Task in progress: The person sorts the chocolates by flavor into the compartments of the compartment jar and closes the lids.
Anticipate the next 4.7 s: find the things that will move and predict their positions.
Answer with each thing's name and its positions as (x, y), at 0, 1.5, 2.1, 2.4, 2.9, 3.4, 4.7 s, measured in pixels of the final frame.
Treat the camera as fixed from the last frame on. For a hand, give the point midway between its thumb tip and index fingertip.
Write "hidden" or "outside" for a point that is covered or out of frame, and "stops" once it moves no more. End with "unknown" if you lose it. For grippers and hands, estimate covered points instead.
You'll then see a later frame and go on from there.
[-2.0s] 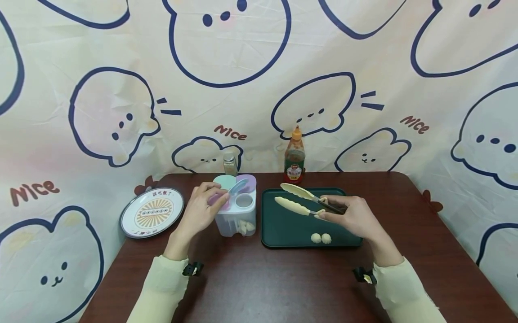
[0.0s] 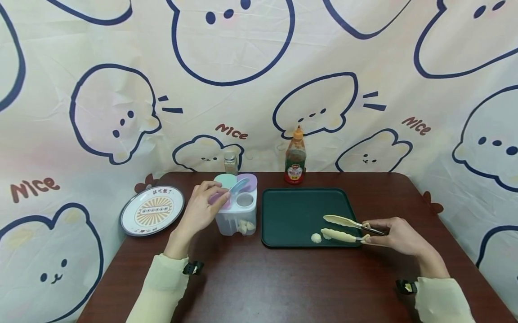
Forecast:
cream-tipped metal tongs: (361, 233) (357, 228) (338, 219) (330, 214) (318, 209) (303, 206) (280, 205)
white chocolate ball: (327, 237) (326, 219) (308, 207) (300, 202) (288, 196) (274, 193) (250, 195)
right hand: (358, 233) (355, 228) (337, 219) (330, 215) (318, 211) (304, 208) (280, 205)

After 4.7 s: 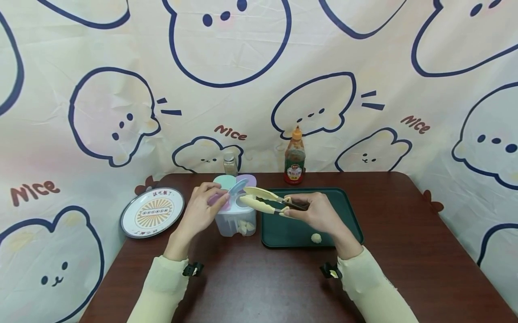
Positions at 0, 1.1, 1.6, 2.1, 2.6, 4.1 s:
cream-tipped metal tongs: (279, 205) (303, 207) (320, 212) (337, 221) (347, 230) (347, 235)
right hand: (279, 206) (303, 208) (321, 212) (337, 221) (346, 228) (346, 235)

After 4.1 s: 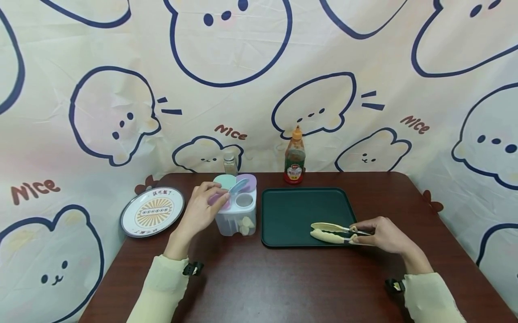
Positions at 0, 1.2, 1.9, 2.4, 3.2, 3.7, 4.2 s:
cream-tipped metal tongs: (347, 235) (327, 214) (302, 206) (288, 204) (278, 204) (290, 202) (315, 197)
white chocolate ball: (316, 231) (295, 204) (272, 195) (256, 192) (247, 195) hidden hidden
right hand: (346, 235) (327, 216) (302, 209) (287, 204) (278, 204) (290, 201) (315, 197)

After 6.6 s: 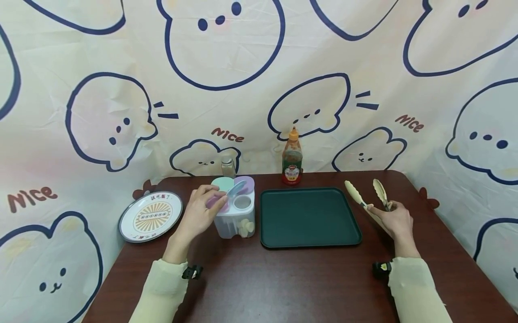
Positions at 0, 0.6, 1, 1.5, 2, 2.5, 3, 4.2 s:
right hand: (376, 204) (373, 208) (375, 205) (375, 196) (358, 191) (339, 189) (322, 188) (277, 187)

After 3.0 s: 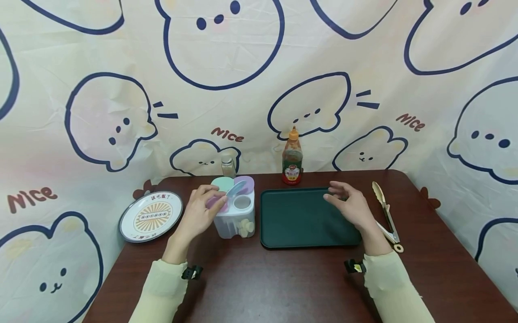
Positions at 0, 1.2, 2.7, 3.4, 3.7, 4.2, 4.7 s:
light blue jar lid: (236, 188) (236, 188) (237, 188) (239, 195) (240, 198) (241, 202) (241, 202)
right hand: (322, 188) (277, 187) (241, 185) (244, 189) (247, 193) (243, 199) (243, 201)

